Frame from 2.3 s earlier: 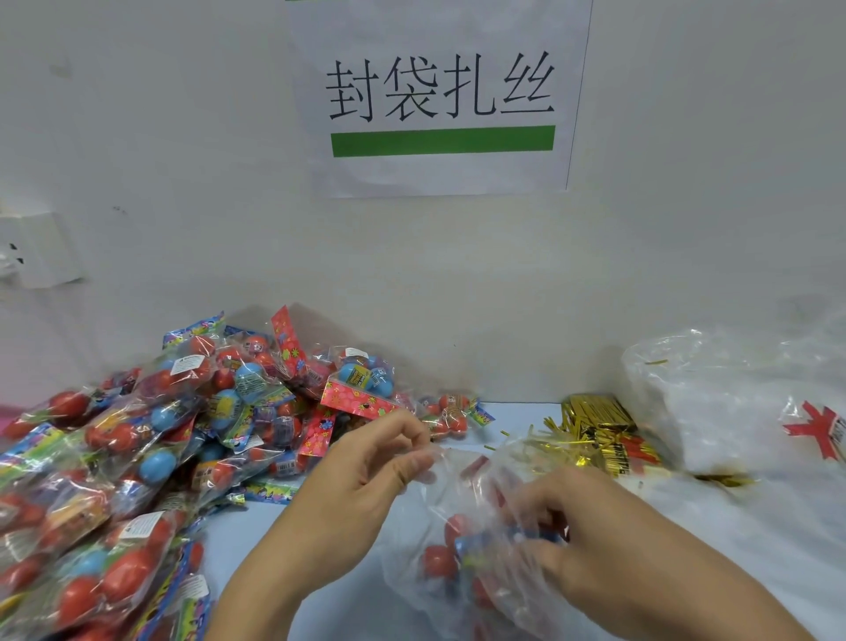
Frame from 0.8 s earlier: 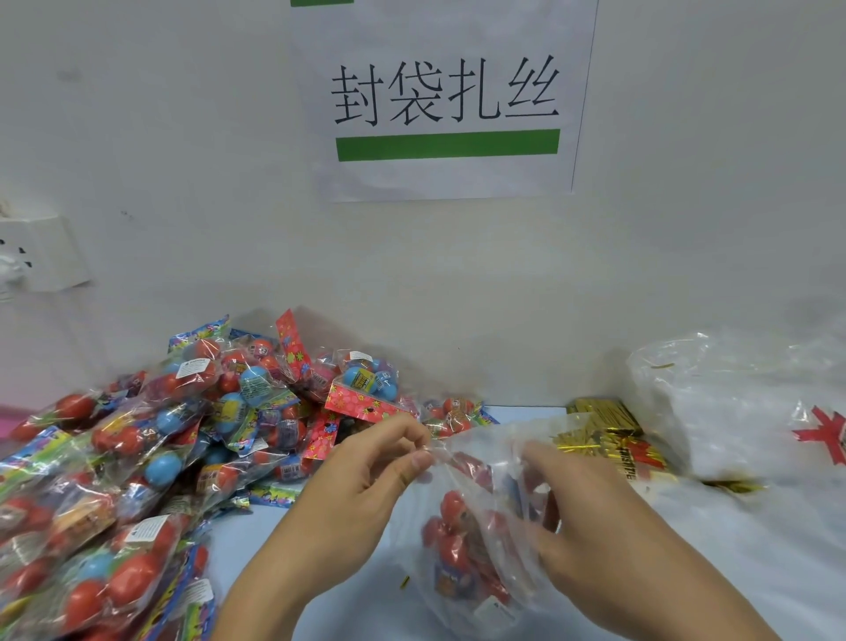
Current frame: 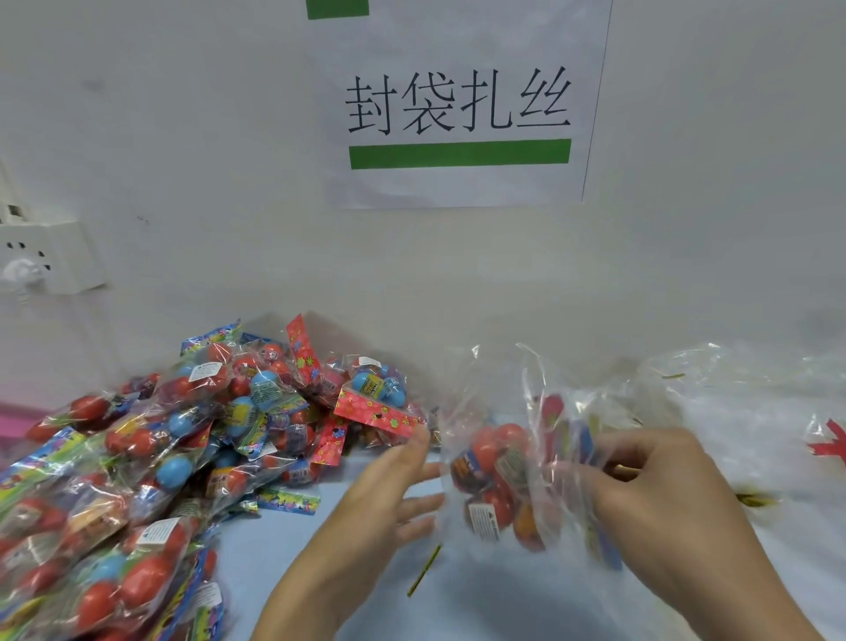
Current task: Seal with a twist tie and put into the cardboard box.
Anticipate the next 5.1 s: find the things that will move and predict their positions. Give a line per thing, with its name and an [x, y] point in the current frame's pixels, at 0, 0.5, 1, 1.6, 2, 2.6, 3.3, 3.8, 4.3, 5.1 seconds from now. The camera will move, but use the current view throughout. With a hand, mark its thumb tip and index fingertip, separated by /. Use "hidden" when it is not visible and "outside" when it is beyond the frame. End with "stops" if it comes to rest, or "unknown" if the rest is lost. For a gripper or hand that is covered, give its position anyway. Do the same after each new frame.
clear plastic bag: [522, 469] [490, 502] [479, 515] [470, 504] [462, 487] [454, 474] [518, 527] [531, 549] [488, 541] [438, 529]
bunch of red toy egg packets: [516, 482] [485, 515] [467, 529] [474, 536] [464, 514] [443, 487] [498, 546] [511, 553] [495, 552] [470, 546]
left hand: [426, 433]/[447, 445] [452, 430]/[491, 454] [438, 469]/[466, 494] [453, 481]/[477, 477] [437, 456]/[457, 448] [395, 439]/[412, 429] [405, 450]/[414, 457] [413, 439]/[429, 442] [370, 420]/[392, 436] [391, 426]/[406, 441]
right hand: [542, 461]/[563, 512] [517, 493]/[529, 553] [521, 530]/[521, 562] [554, 527]/[500, 560] [517, 492]/[497, 427] [589, 504]/[571, 472] [622, 481]/[604, 442] [663, 476]/[637, 438] [524, 409]/[491, 428] [469, 425]/[480, 430]

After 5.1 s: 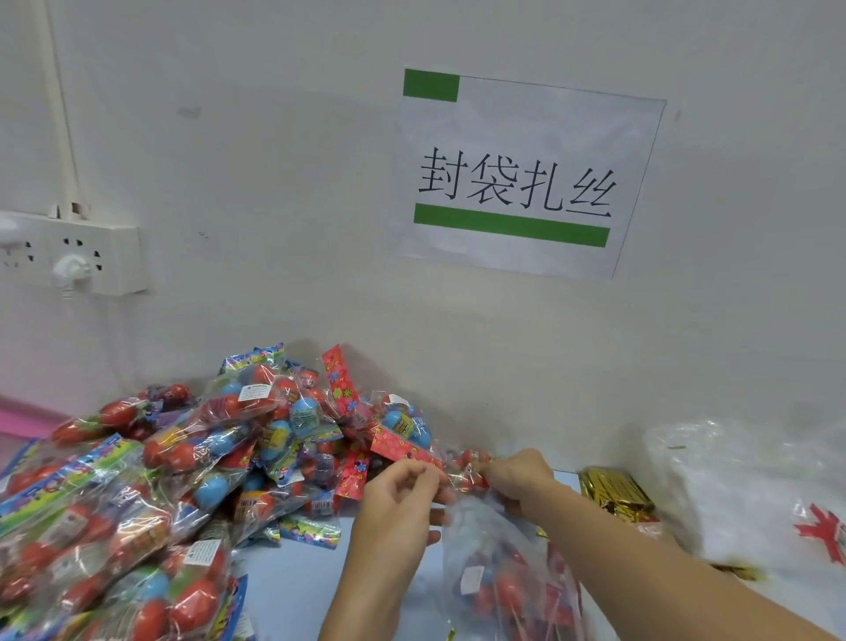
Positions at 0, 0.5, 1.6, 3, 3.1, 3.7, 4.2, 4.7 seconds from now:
clear plastic bag: [509, 575] [525, 579] [608, 625] stops
bunch of red toy egg packets: [516, 595] [524, 597] [564, 624] stops
red egg packet with blue header: [469, 472] [491, 433] [522, 484] [592, 403] [620, 409] [766, 463] [713, 462] [698, 471]
blue egg packet with red header: [403, 434] [403, 434] [403, 434] [536, 419] [559, 426] [704, 436] [647, 460] [636, 469]
left hand: [436, 468]/[452, 485] [441, 460]/[456, 476] [502, 465]/[511, 463] [563, 423]/[585, 417] [584, 426]/[607, 419] [751, 429]/[735, 405] [671, 431]/[580, 401] [657, 429]/[637, 434]
right hand: [483, 472]/[494, 478] [508, 410]/[508, 415] [563, 448]/[557, 461] [586, 410]/[584, 428] [615, 422]/[612, 438] [692, 432]/[691, 447] [741, 435]/[730, 458] [700, 449]/[706, 477]

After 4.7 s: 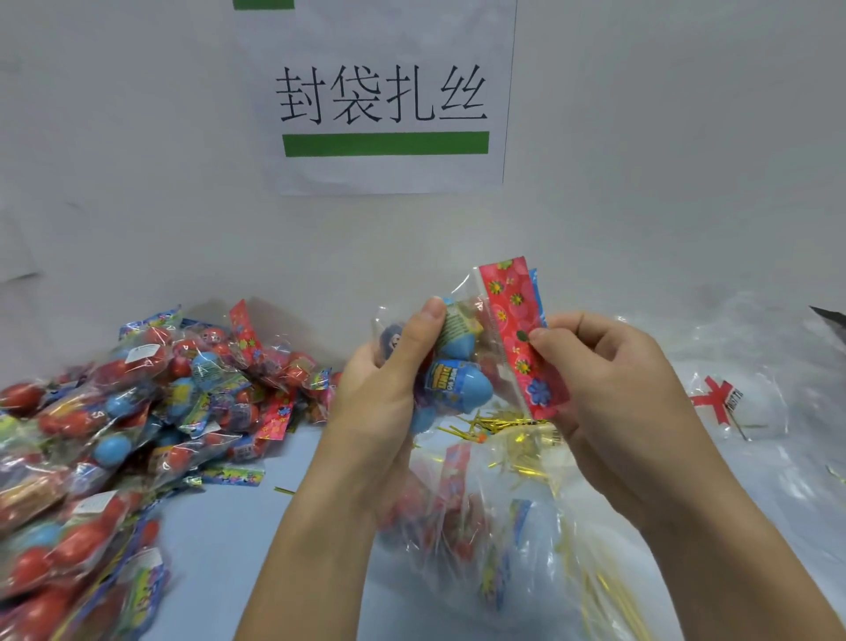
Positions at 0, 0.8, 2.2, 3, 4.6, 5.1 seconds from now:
clear plastic bag: [463, 529] [463, 529] [493, 537] [485, 542] hidden hidden
bunch of red toy egg packets: [446, 522] [446, 522] [446, 522] [471, 548] hidden hidden
red egg packet with blue header: [496, 344] [539, 407] [604, 467] [582, 484] hidden hidden
blue egg packet with red header: [465, 357] [543, 387] [620, 474] [602, 485] hidden hidden
left hand: [444, 308]/[467, 325] [508, 320]/[526, 335] [488, 436]/[499, 421] [489, 437]/[502, 448] unknown
right hand: [523, 328]/[513, 349] [546, 368]/[514, 353] [579, 478]/[589, 445] [546, 472]/[556, 443] unknown

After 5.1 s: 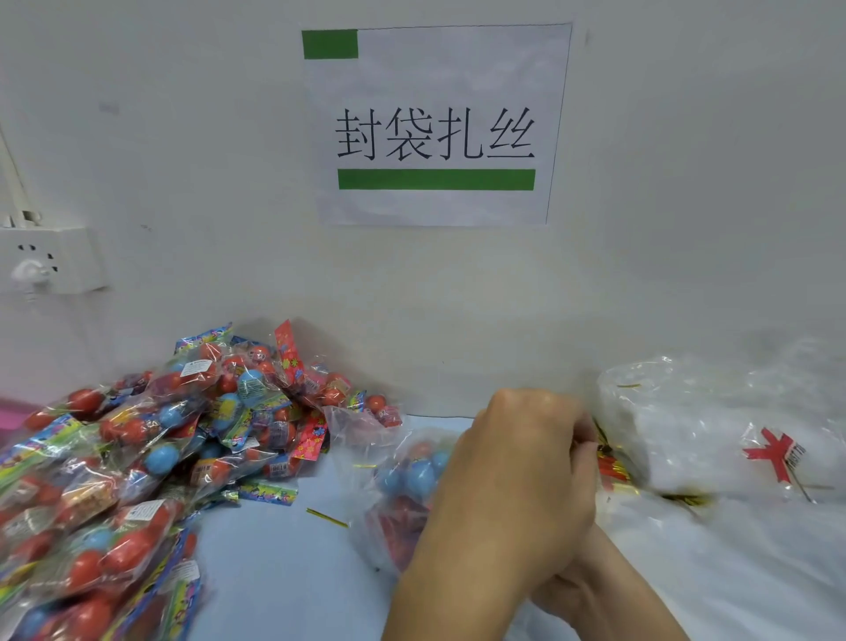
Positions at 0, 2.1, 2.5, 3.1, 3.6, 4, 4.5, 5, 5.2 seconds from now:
clear plastic bag: hidden hidden hidden hidden [478, 507] [481, 470] [499, 497] [503, 485] [500, 490]
bunch of red toy egg packets: hidden hidden hidden hidden [468, 539] [468, 508] [502, 557] [507, 544] [503, 544]
blue egg packet with red header: hidden hidden hidden hidden [435, 538] [428, 519] [452, 541] [446, 541] [450, 554]

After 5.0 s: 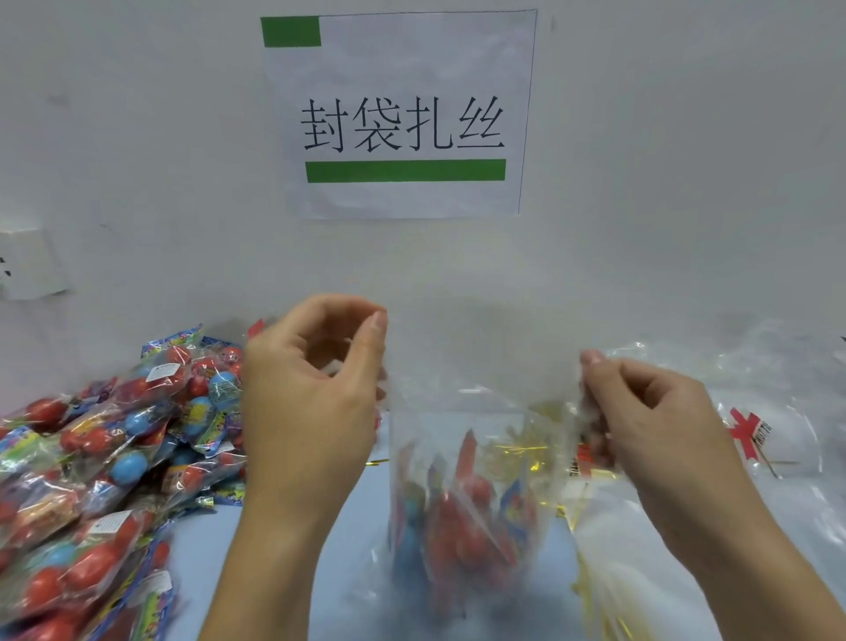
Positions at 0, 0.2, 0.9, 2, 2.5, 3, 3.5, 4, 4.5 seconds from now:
clear plastic bag: [473, 476] [471, 481] [465, 483] [402, 454] [402, 455] [417, 460] [445, 465] [443, 479] [445, 478]
bunch of red toy egg packets: [473, 535] [472, 535] [471, 527] [413, 500] [412, 501] [424, 506] [444, 504] [450, 517] [458, 536]
blue egg packet with red header: [416, 535] [422, 548] [418, 543] [355, 513] [353, 514] [362, 513] [392, 522] [412, 535] [409, 551]
gold twist tie: hidden hidden hidden [526, 519] [544, 485] [562, 450] [517, 453] hidden hidden
left hand: [384, 310]/[393, 324] [384, 324]/[395, 331] [441, 451]/[446, 461] [350, 410]/[357, 419] [353, 413]/[354, 418] [373, 395]/[377, 403] [429, 406]/[419, 404] [442, 381]/[443, 386] [452, 381]/[457, 404]
right hand: [583, 340]/[583, 407] [580, 348]/[566, 405] [544, 496]/[538, 458] [545, 527]/[553, 545] [512, 512]/[525, 529] [545, 445]/[538, 457] [490, 451]/[486, 448] [454, 491]/[466, 418] [399, 550]/[416, 473]

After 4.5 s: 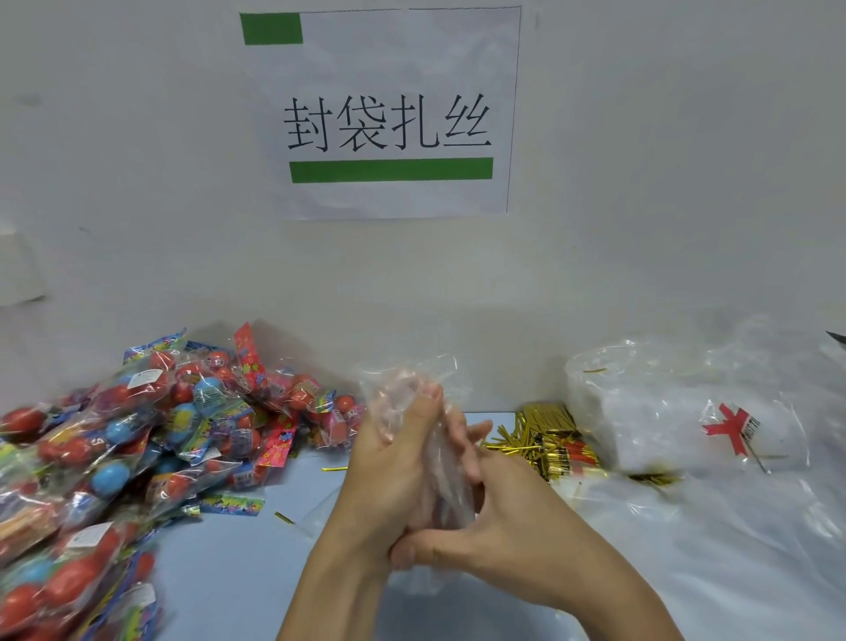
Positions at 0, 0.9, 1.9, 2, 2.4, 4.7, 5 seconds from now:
clear plastic bag: [434, 482] [462, 526] [474, 514] [482, 514] [471, 513] [487, 552] [464, 528]
bunch of red toy egg packets: [447, 542] [462, 578] [487, 557] [497, 559] [481, 552] [480, 601] [448, 574]
blue egg packet with red header: [398, 558] [393, 588] [425, 586] [429, 588] [415, 583] hidden [512, 571]
left hand: [440, 383]/[445, 406] [518, 490]/[503, 476] [477, 418]/[493, 465] [473, 419]/[490, 447] [465, 411]/[462, 462] [483, 498]/[543, 516] [476, 441]/[494, 465]
right hand: [386, 559]/[404, 478] [458, 507]/[470, 524] [539, 398]/[525, 361] [532, 400]/[506, 378] [518, 408]/[489, 403] unknown

